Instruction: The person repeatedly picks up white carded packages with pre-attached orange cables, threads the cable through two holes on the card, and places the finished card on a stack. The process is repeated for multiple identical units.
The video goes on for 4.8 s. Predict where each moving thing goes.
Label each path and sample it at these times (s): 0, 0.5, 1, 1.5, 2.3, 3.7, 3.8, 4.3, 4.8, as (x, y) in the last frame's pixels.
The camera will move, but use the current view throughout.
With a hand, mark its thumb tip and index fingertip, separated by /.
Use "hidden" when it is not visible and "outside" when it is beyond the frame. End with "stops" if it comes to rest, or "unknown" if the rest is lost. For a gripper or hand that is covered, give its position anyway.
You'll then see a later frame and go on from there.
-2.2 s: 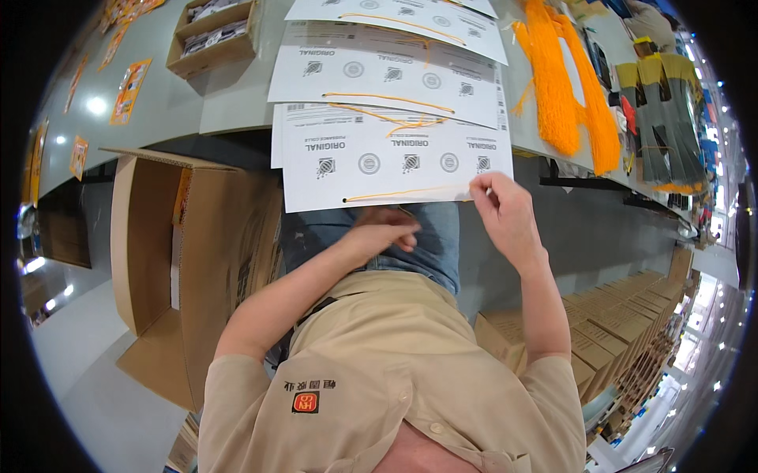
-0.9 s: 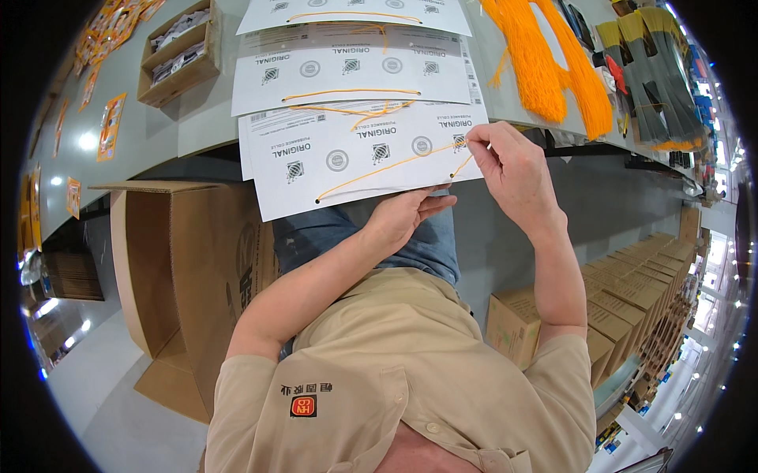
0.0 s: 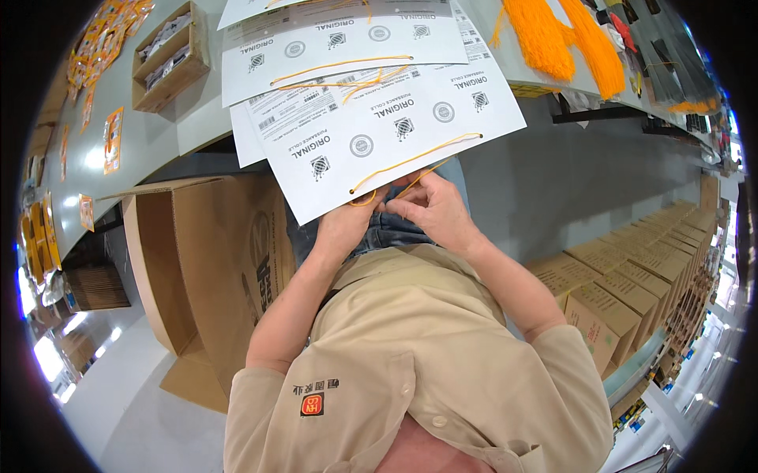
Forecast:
white printed card: (397, 136) (397, 138) (386, 135) (376, 123) (360, 73) stops
white printed card: (278, 121) (278, 121) (278, 121) (315, 111) (369, 101) (346, 122) stops
orange string: (415, 156) (417, 165) (406, 166) (395, 150) (369, 74) stops
orange string: hidden hidden hidden hidden (499, 23) (367, 92) (367, 93) (360, 165) (378, 119)
left hand: (383, 187)/(383, 186) (383, 194)/(382, 194) (370, 183)/(374, 182) (305, 166)/(326, 168) (318, 143)/(316, 104) (302, 177)/(306, 161) (300, 173)/(303, 157) (251, 188)/(257, 180) (431, 155)/(439, 159)
right hand: (396, 205)/(398, 197) (397, 198)/(396, 191) (388, 193)/(390, 186) (459, 181)/(464, 176) (491, 47)/(497, 44) (317, 151)/(316, 144) (315, 153)/(313, 146) (401, 178)/(403, 172) (446, 88)/(449, 86)

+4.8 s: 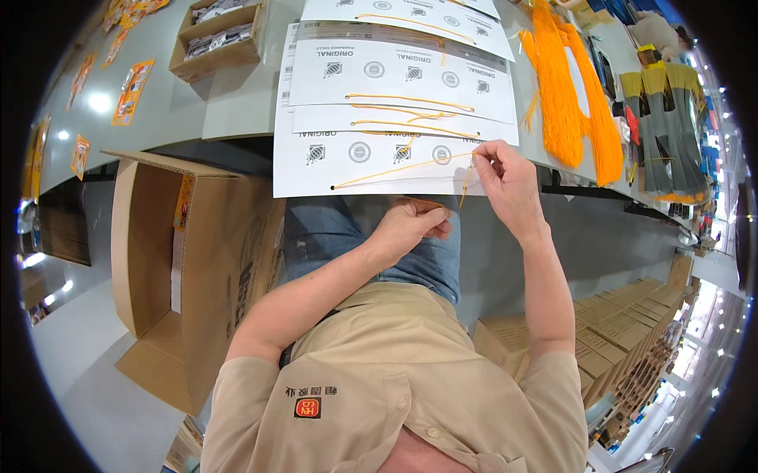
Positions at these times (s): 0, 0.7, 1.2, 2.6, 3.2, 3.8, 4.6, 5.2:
white printed card: (385, 163) (392, 162) (394, 158) (403, 127) (391, 90) (379, 98) stops
white printed card: hidden hidden hidden (467, 131) (467, 131) (434, 135) (389, 149) (373, 154)
orange string: (409, 167) (406, 182) (425, 181) (392, 124) (382, 88) (381, 99) stops
orange string: hidden hidden hidden hidden (534, 103) (529, 125) (486, 143) (433, 165)
left hand: (446, 212)/(449, 215) (464, 227)/(468, 233) (421, 218)/(420, 223) (343, 116)/(365, 135) (352, 94)/(366, 92) (378, 166)/(381, 153) (416, 260)/(420, 246) (332, 196)/(341, 185)
right hand: (479, 159)/(482, 157) (483, 199)/(484, 190) (420, 214)/(423, 209) (551, 426)/(541, 414) (516, 132)/(518, 129) (523, 165)/(528, 160) (435, 167)/(434, 158) (350, 181)/(349, 173)

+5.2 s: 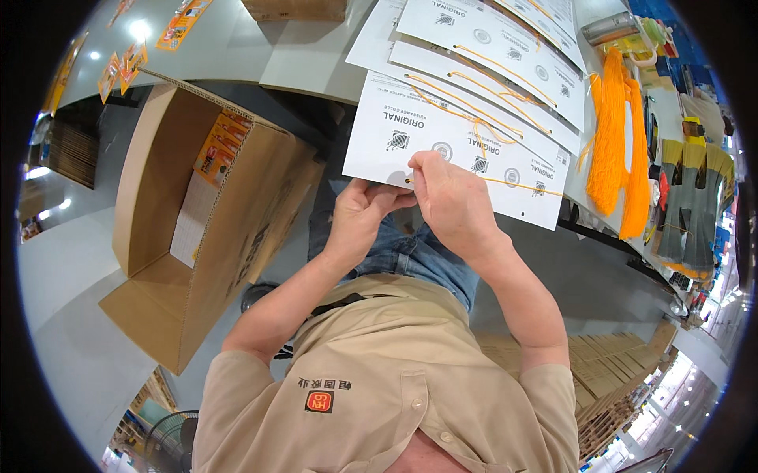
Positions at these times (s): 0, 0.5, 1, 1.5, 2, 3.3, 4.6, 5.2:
white printed card: (450, 154) (457, 160) (457, 160) (457, 160) (460, 169) (482, 118) (463, 124) (463, 124)
white printed card: hidden hidden hidden hidden hidden (505, 167) (461, 175) (459, 177)
orange string: (503, 183) (437, 220) (466, 175) (458, 174) (452, 198) (487, 127) (475, 138) (475, 138)
orange string: hidden hidden hidden hidden hidden (592, 148) (502, 173) (437, 216)
left hand: (389, 182)/(401, 173) (336, 180)/(346, 181) (499, 220)/(499, 223) (502, 239)/(503, 246) (439, 223)/(438, 226) (466, 122)/(459, 119) (389, 188)/(396, 172) (343, 181)/(349, 182)
right hand: (416, 173)/(419, 165) (489, 265)/(489, 262) (542, 185)/(544, 181) (528, 217)/(532, 210) (453, 227)/(453, 221) (580, 169)/(581, 163) (426, 176)/(428, 166) (504, 253)/(505, 250)

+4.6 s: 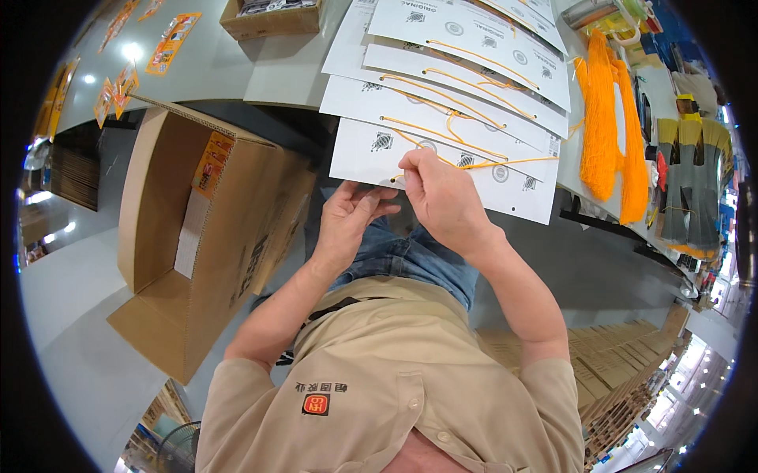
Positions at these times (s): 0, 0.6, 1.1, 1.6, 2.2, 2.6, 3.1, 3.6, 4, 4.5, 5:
white printed card: (444, 171) (443, 174) (443, 174) (443, 174) (446, 181) (447, 180) (455, 151) (443, 124) (446, 109) (432, 120) (432, 120)
white printed card: hidden hidden hidden hidden hidden hidden hidden (460, 147) (479, 140) (456, 165) (451, 166)
orange string: (486, 166) (429, 215) (458, 169) (440, 193) (439, 199) (439, 199) (440, 151) (435, 121) (445, 107) (441, 120) (441, 120)
orange string: hidden hidden hidden hidden hidden hidden hidden (567, 133) (578, 140) (500, 166) (491, 167)
left hand: (375, 191)/(381, 174) (335, 188)/(341, 188) (492, 215)/(495, 216) (470, 252)/(469, 258) (434, 202)/(431, 200) (422, 208)/(427, 201) (413, 134)/(435, 159) (414, 143)/(407, 110) (427, 133)/(419, 122) (429, 248)/(428, 231) (393, 190)/(398, 178)
right hand: (407, 175)/(408, 165) (496, 247)/(496, 244) (532, 176)/(535, 173) (483, 241)/(484, 233) (431, 242)/(431, 236) (434, 237)/(442, 238) (552, 198)/(555, 197) (551, 165)/(554, 165) (571, 179)/(571, 179) (415, 176)/(415, 164) (404, 181)/(404, 171)

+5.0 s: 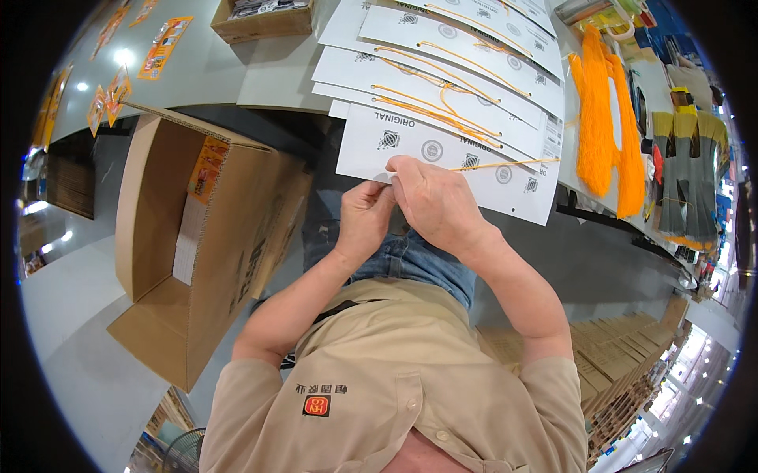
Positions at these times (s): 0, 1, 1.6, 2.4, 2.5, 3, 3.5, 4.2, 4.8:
orange string: (488, 166) (458, 167) (441, 180) (449, 180) (450, 178) (451, 182) (438, 197) stops
left hand: (389, 191)/(395, 179) (488, 205)/(495, 204) (467, 237)/(466, 244) (492, 221)/(494, 226) (492, 219)/(496, 222) (493, 200)/(502, 200) (455, 243)/(453, 253) (440, 243)/(439, 244) (434, 218)/(428, 224)
right hand: (401, 182)/(401, 171) (538, 173)/(540, 167) (504, 227)/(510, 225) (525, 197)/(525, 201) (528, 196)/(530, 199) (529, 198)/(532, 202) (463, 251)/(467, 246) (436, 225)/(439, 224) (441, 232)/(442, 226)

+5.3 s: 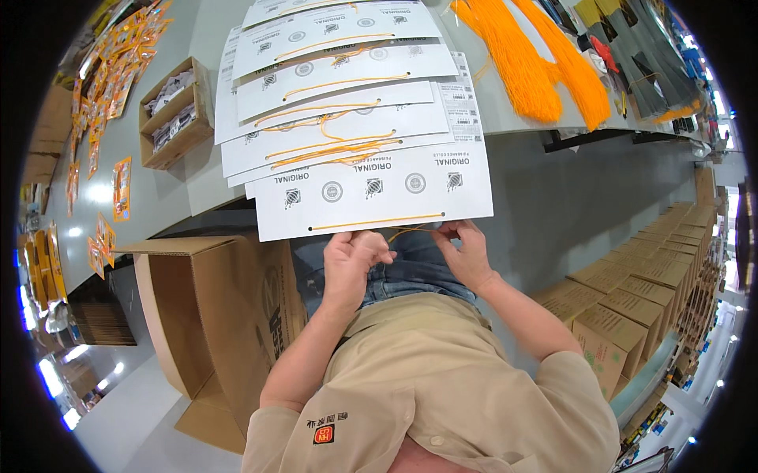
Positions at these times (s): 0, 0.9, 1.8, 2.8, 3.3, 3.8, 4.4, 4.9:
white printed card: (373, 193) (349, 151) stops
orange string: (377, 220) (349, 153) (356, 155) stops
orange string: hidden (479, 76) (391, 150) (387, 189) (385, 190) (385, 205) (386, 213) (389, 214)
left hand: (363, 225)/(375, 231) (326, 179)/(311, 163) (355, 245)/(359, 234) (416, 234)/(424, 242) (428, 200)/(435, 196) (452, 225)/(459, 228) (380, 225)/(384, 230) (382, 227)/(386, 229)
right hand: (433, 233)/(440, 229) (482, 116)/(486, 116) (336, 207)/(332, 199) (454, 169)/(454, 162) (458, 160)/(461, 155) (453, 198)/(455, 188) (398, 246)/(399, 243) (394, 246)/(399, 240)

